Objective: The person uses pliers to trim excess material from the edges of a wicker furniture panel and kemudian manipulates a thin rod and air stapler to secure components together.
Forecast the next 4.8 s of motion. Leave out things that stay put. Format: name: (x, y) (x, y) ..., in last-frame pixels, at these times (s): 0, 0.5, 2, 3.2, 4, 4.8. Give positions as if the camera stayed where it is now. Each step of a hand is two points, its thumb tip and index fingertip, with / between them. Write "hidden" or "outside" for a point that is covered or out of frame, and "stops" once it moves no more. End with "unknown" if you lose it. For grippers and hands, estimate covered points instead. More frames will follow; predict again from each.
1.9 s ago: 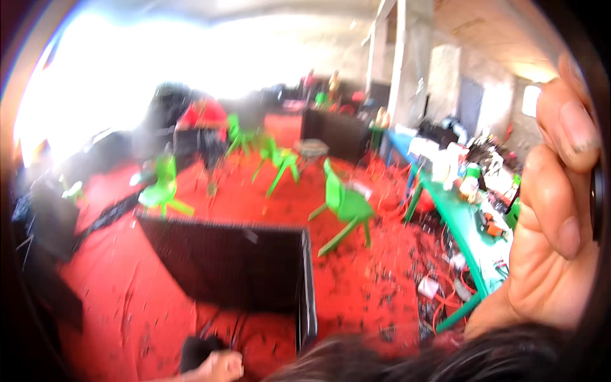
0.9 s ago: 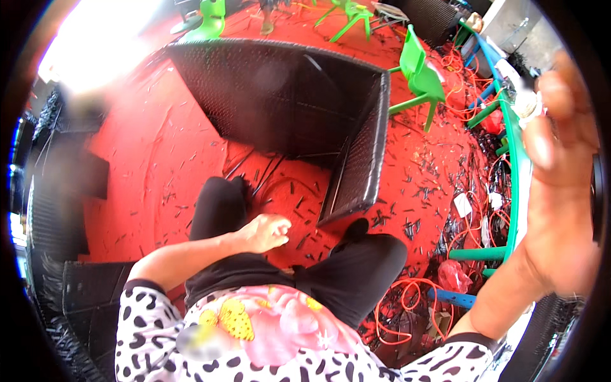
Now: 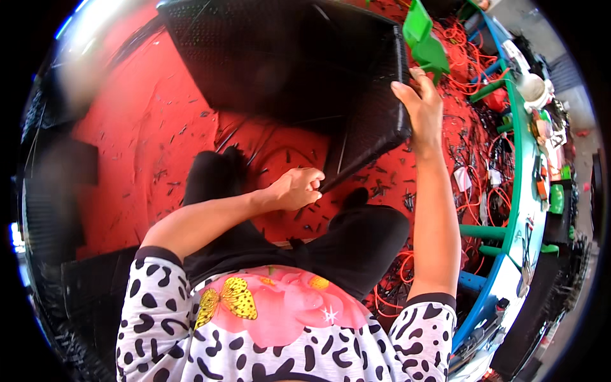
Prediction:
black L-shaped wicker panel: (305, 72) (289, 76) (292, 82) (357, 65) (335, 104) (311, 136)
left hand: (316, 192)/(320, 177) (355, 146)/(355, 121) (352, 201)/(350, 182) (285, 170)/(287, 162) (257, 159)/(259, 154) (279, 140)/(283, 136)
right hand: (396, 82)/(409, 69) (396, 52)/(398, 59) (332, 16)/outside (437, 88)/(449, 91) (382, 146)/(385, 155) (357, 170)/(354, 175)

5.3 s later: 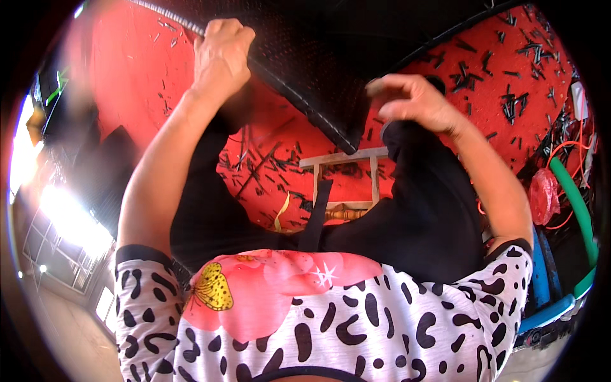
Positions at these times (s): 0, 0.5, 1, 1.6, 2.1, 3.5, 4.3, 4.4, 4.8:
black L-shaped wicker panel: (320, 48) (322, 67) (317, 75) (319, 58) (343, 10) outside outside outside (357, 26)
left hand: (232, 51)/(243, 38) (238, 52)/(246, 39) (237, 49)/(244, 40) (232, 45)/(246, 33) (232, 52)/(244, 40) (234, 64)/(239, 50) (278, 54)/(280, 43) (273, 53)/(277, 43) (241, 41)/(238, 34)
right hand: (383, 107)/(369, 87) (356, 154)/(352, 124) (352, 150)/(359, 129) (409, 81)/(412, 73) (421, 75)/(422, 75) (441, 20)/(444, 25) (479, 46)/(481, 45) (480, 46)/(481, 44) (471, 58)/(474, 55)

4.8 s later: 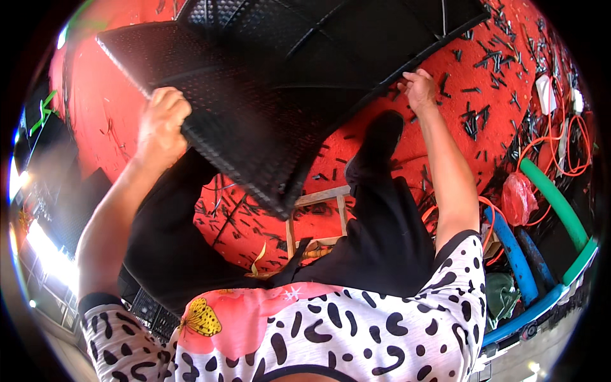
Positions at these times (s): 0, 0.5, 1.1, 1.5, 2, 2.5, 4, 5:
black L-shaped wicker panel: (282, 76) (249, 76) (247, 52) (279, 38) outside outside (223, 88) (194, 108)
left hand: (183, 116)/(179, 110) (117, 124)/(119, 117) (104, 114)/(112, 98) (104, 116)/(108, 101) (107, 121)/(110, 109) (113, 119)/(114, 108) (142, 157)/(152, 153) (187, 145)/(184, 146)
right hand: (405, 70)/(407, 66) (349, 102)/(345, 94) (425, 70)/(425, 66) (411, 56)/(416, 52) (410, 53)/(413, 51) (413, 53)/(416, 55) (459, 50)/(464, 57) unknown

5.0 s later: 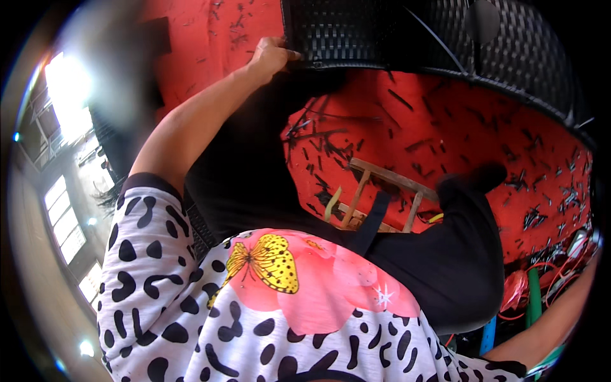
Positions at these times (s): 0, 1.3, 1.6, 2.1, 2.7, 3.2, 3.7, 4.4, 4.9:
left hand: (302, 55)/(297, 54) (416, 87)/(410, 87) (378, 85)/(376, 80) (466, 146)/(469, 140) (459, 126)/(464, 121) (463, 128)/(471, 121) (455, 117)/(466, 111) (394, 105)/(398, 101) (397, 121)/(404, 111)

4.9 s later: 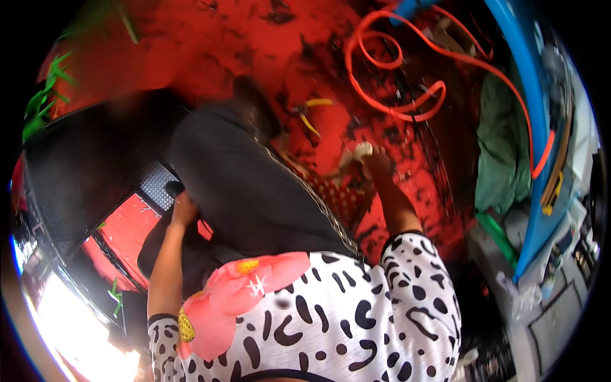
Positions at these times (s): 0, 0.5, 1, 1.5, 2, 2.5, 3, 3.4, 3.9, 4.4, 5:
crumpled cream cloth: (360, 152) (370, 156) (345, 223) (340, 242) (335, 264) (328, 288) (337, 288) (344, 288) (335, 277) (351, 282) (345, 271)
left hand: (201, 196)/(199, 191) (214, 194)/(207, 189) (215, 191)/(209, 183) (217, 200)/(212, 191) (221, 204)/(214, 198) (217, 207)/(212, 200) (218, 202)/(213, 201) (208, 195)/(205, 179) (166, 185)/(161, 180) (326, 250)/(350, 251) (329, 254)/(335, 249)
right hand: (365, 160)/(366, 154) (382, 142)/(383, 140) (334, 188)/(328, 177) (369, 208)/(364, 199) (378, 239)/(376, 236) (340, 248)/(336, 237) (339, 255)/(344, 250) (349, 262)/(342, 249) (328, 251)/(327, 245) (340, 254)/(333, 246) (340, 241)/(336, 227)

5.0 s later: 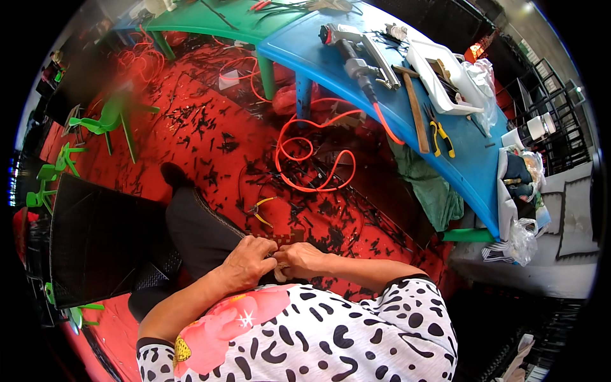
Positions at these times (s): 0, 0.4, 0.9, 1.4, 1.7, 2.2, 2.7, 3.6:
left hand: (267, 266)/(271, 261) (273, 261)/(286, 251) (270, 264)/(272, 259) (264, 262)/(272, 255) (261, 258)/(259, 249) (162, 265)/(161, 263) (180, 270)/(177, 270) (167, 308)/(165, 308)
right hand: (284, 269)/(278, 259) (283, 270)/(271, 266) (280, 276)/(272, 273) (284, 278)/(267, 268) (277, 276)/(262, 269) (341, 239)/(340, 236) (341, 239)/(336, 242) (317, 211)/(318, 210)

